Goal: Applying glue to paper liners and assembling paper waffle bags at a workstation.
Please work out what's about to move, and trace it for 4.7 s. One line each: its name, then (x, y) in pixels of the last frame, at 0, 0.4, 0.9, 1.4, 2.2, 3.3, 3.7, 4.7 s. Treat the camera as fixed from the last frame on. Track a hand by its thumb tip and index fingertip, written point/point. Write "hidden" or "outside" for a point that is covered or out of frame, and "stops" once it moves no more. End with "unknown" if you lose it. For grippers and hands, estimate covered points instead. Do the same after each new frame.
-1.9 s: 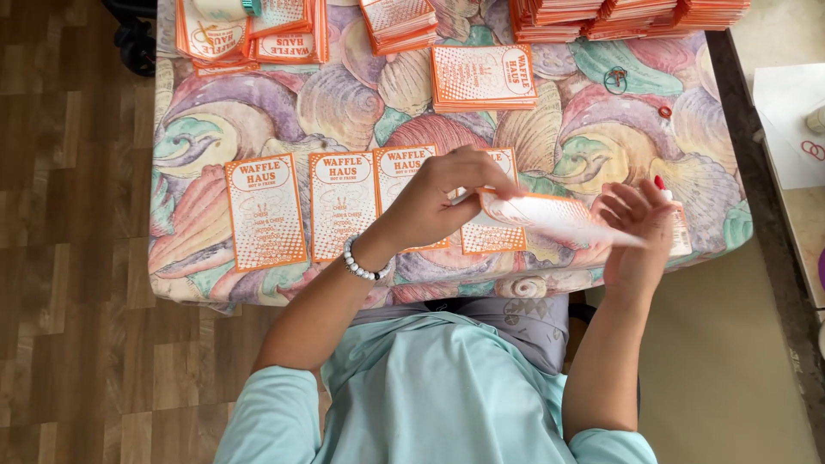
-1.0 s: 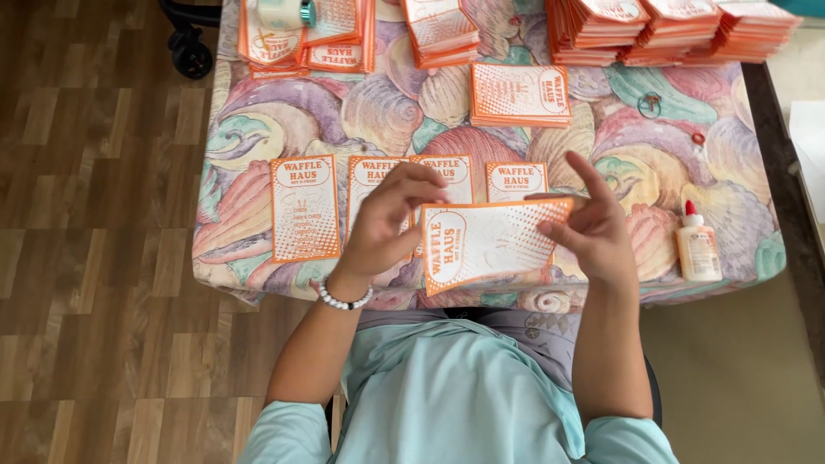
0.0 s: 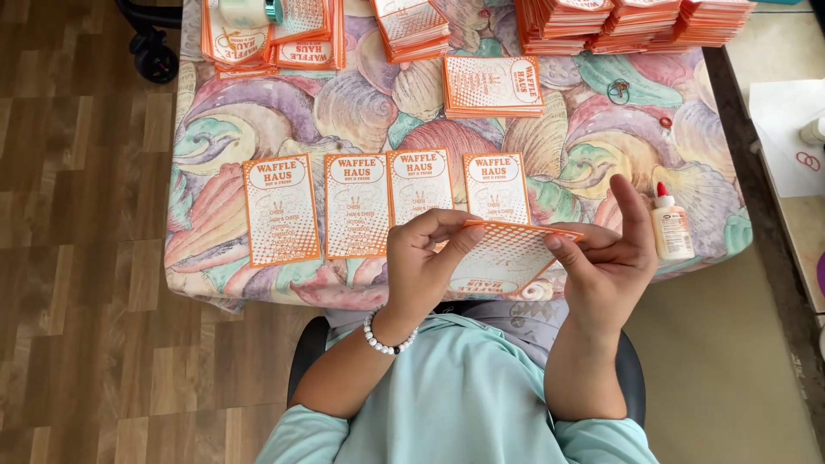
orange and white paper waffle bag: (505, 258) (509, 254) (513, 241) (498, 237) (498, 247) (529, 237) (514, 232) (521, 248)
left hand: (482, 229)/(479, 220) (477, 232)/(475, 227) (490, 231)/(490, 228) (482, 234)/(482, 228) (468, 234)/(466, 227) (486, 212)/(484, 209) (451, 202)/(448, 197) (456, 221)/(456, 220)
right hand: (550, 237)/(626, 178) (556, 237)/(633, 174) (498, 245)/(591, 158) (494, 236)/(573, 179) (518, 244)/(608, 173) (555, 251)/(611, 176) (586, 223)/(630, 181) (597, 230)/(664, 177)

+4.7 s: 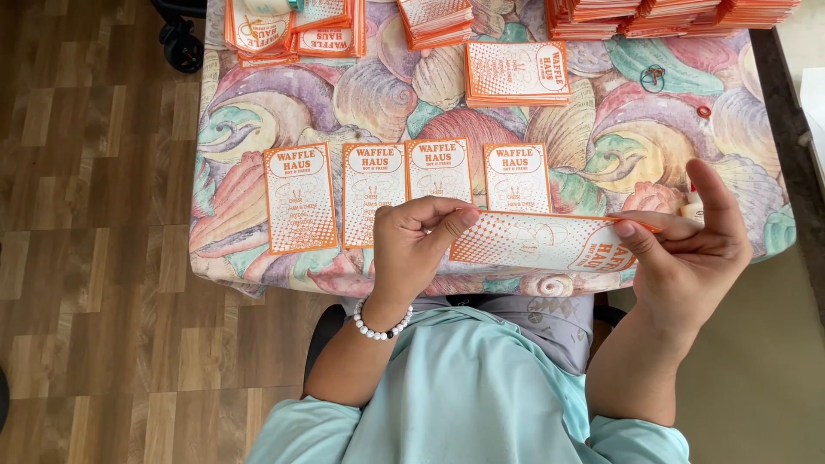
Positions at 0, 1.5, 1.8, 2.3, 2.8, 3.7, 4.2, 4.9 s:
orange and white paper waffle bag: (541, 241) (530, 239) (531, 240) (526, 225) (527, 228) (506, 178) (620, 141) (630, 148)
left hand: (474, 211)/(474, 211) (489, 223)/(493, 216) (471, 216)/(470, 215) (460, 204)/(461, 203) (446, 197)/(450, 197) (461, 195)/(474, 189) (542, 256)/(538, 228) (505, 236)/(513, 245)
right hand: (623, 223)/(699, 169) (522, 218)/(554, 163) (613, 220)/(664, 162) (584, 207)/(656, 151) (636, 196)/(727, 141) (575, 206)/(575, 200) (623, 154)/(631, 124) (680, 240)/(723, 215)

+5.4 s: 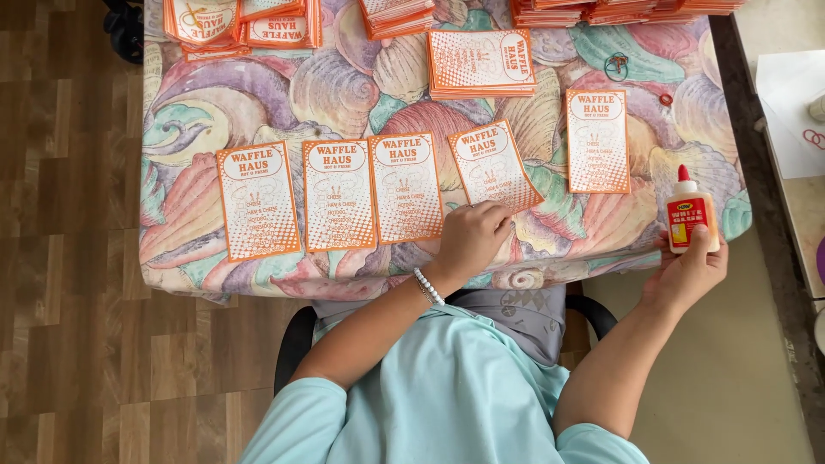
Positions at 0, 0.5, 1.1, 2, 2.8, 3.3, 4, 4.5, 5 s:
orange and white paper waffle bag: (495, 170) (505, 178) (515, 177) (504, 169) (465, 181) (458, 181) (462, 181) (466, 181) (474, 180)
white glue bottle with red tip: (691, 217) (669, 226) (553, 234) (543, 228) (389, 235) (363, 227) (383, 229) (414, 226) (479, 222)
left hand: (508, 220)/(508, 220) (489, 210)/(489, 211) (486, 206)/(480, 195) (471, 211)/(462, 211) (444, 261)/(440, 230) (433, 249)/(438, 236) stops
right hand: (701, 228)/(700, 220) (670, 223)/(658, 208) (503, 209)/(527, 201) (512, 220)/(539, 204) (484, 216)/(502, 191) (454, 207)/(467, 194) (457, 208)/(471, 197) (488, 202)/(504, 195) (535, 196)/(550, 190)

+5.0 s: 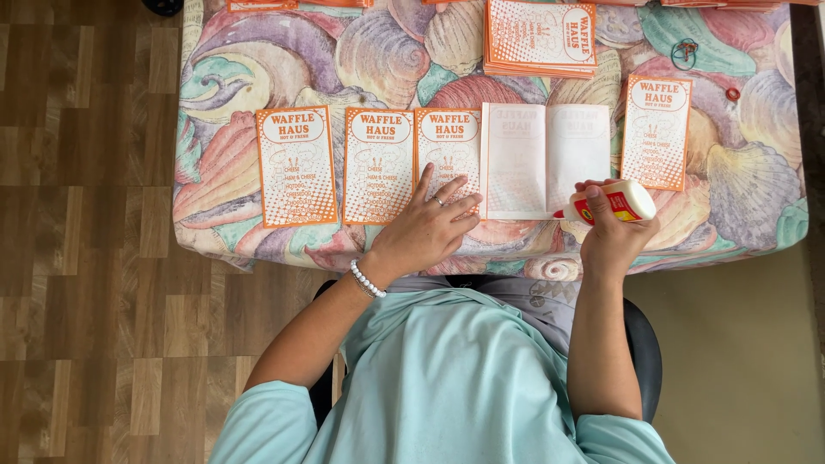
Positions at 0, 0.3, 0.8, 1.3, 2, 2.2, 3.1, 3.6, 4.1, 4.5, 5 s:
orange and white paper waffle bag: (545, 161) (546, 161) (546, 161) (542, 161) (536, 153) (535, 156) (524, 155) (523, 157) (542, 160) (540, 159) (541, 179)
white glue bottle with red tip: (611, 204) (643, 202) (675, 206) (609, 196) (526, 168) (526, 153) (511, 70) (559, 54) (766, 233) (759, 239) (744, 231)
left hand: (465, 230)/(478, 223) (466, 232)/(475, 222) (463, 233)/(473, 219) (462, 230)/(473, 219) (462, 226)/(475, 216) (462, 226)/(475, 216) (456, 224)/(471, 216) (457, 228)/(469, 218) (525, 127)/(561, 82) (528, 134)/(556, 73) (536, 131)/(543, 121)
right hand: (584, 185)/(601, 180) (625, 180)/(637, 184) (666, 179)/(675, 188) (601, 177)/(617, 174) (501, 156)/(517, 147) (502, 139)/(517, 132) (493, 53)/(507, 62) (569, 27)/(573, 27) (796, 232)/(769, 221) (777, 238)/(772, 243) (759, 227)/(758, 240)

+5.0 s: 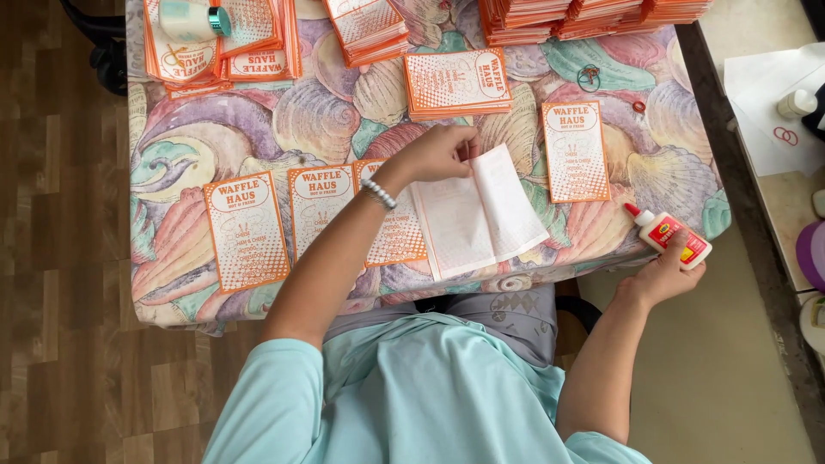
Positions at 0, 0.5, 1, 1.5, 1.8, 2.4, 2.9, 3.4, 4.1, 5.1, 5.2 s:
orange and white paper waffle bag: (480, 214) (453, 223) (421, 269) (480, 259) (480, 281) (481, 275) (475, 280) (472, 263) (482, 271) stops
left hand: (467, 172)/(471, 162) (413, 204)/(426, 218) (357, 236)/(378, 248) (474, 256)/(476, 242) (445, 245)/(443, 241) (443, 260)/(439, 256) (436, 259)/(434, 255) (440, 257)/(438, 252) (421, 246)/(424, 245) (406, 252)/(408, 252) (405, 252)/(408, 253)
right hand: (686, 231)/(690, 242) (703, 253)/(728, 263) (476, 241)/(506, 164) (482, 260)/(514, 186) (510, 266)/(582, 195) (513, 255)/(573, 194) (522, 247)/(590, 185) (493, 280)/(551, 188) (543, 243)/(597, 181) (550, 242)/(629, 177) (550, 242)/(628, 177)

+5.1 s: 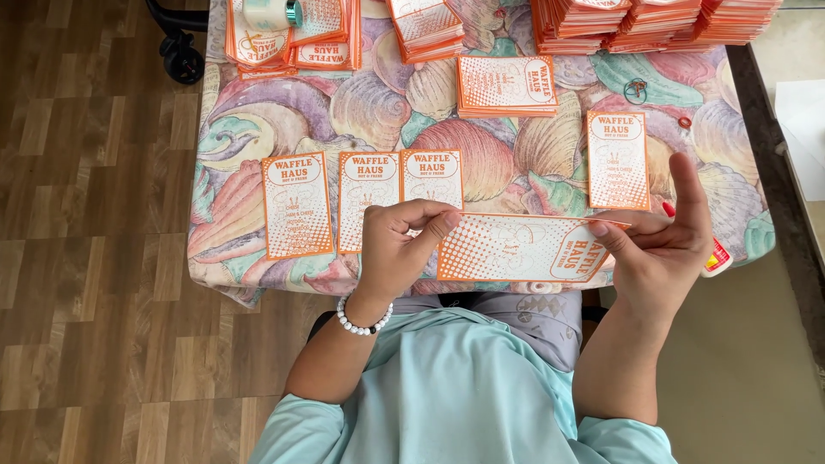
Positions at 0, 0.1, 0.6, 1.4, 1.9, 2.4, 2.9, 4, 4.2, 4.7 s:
orange and white paper waffle bag: (523, 247) (523, 247) (525, 239) (522, 239) (513, 238) (506, 246) (509, 247) (681, 136) (606, 145) (617, 151)
left hand: (458, 215)/(458, 218) (456, 215)/(458, 219) (484, 223)/(485, 220) (478, 219)/(479, 216) (447, 212)/(448, 212) (431, 215)/(433, 216) (449, 220)/(450, 221) (472, 213)/(436, 174) (463, 219)/(433, 190) (480, 220)/(461, 195)
right hand: (594, 224)/(679, 163) (594, 224)/(678, 163) (507, 233)/(581, 162) (514, 230)/(572, 161) (590, 228)/(683, 165) (589, 225)/(674, 172) (555, 223)/(642, 152) (665, 179)/(673, 169) (592, 169)/(620, 156) (592, 164)/(619, 160)

